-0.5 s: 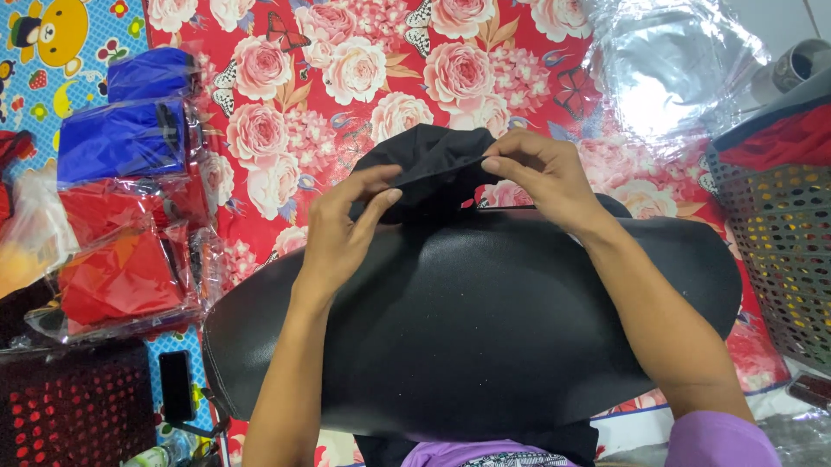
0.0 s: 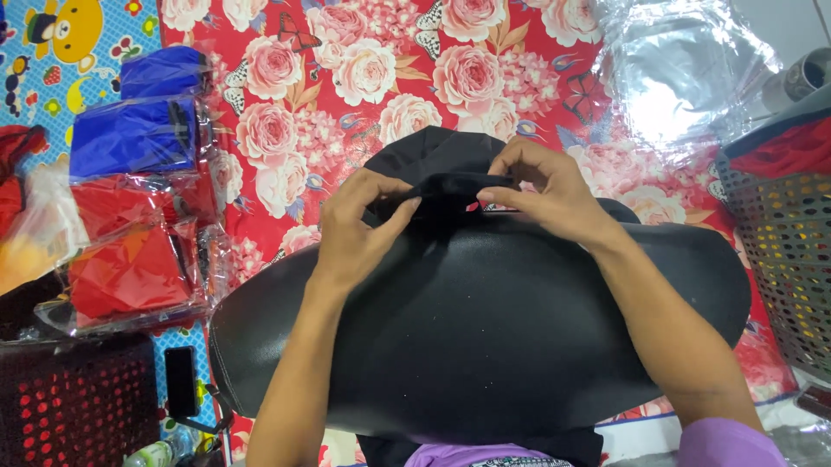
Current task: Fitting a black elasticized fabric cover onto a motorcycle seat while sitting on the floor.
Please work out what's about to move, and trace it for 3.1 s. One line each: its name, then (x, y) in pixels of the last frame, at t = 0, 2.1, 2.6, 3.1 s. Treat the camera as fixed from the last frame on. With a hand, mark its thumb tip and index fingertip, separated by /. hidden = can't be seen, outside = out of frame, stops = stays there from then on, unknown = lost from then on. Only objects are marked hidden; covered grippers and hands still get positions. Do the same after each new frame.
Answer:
black elasticized fabric seat cover: (436, 173) (745, 342) (671, 309) (529, 297)
left hand: (416, 198)/(409, 190) (426, 264)/(385, 237) (211, 241)/(185, 212) (62, 347)/(43, 334)

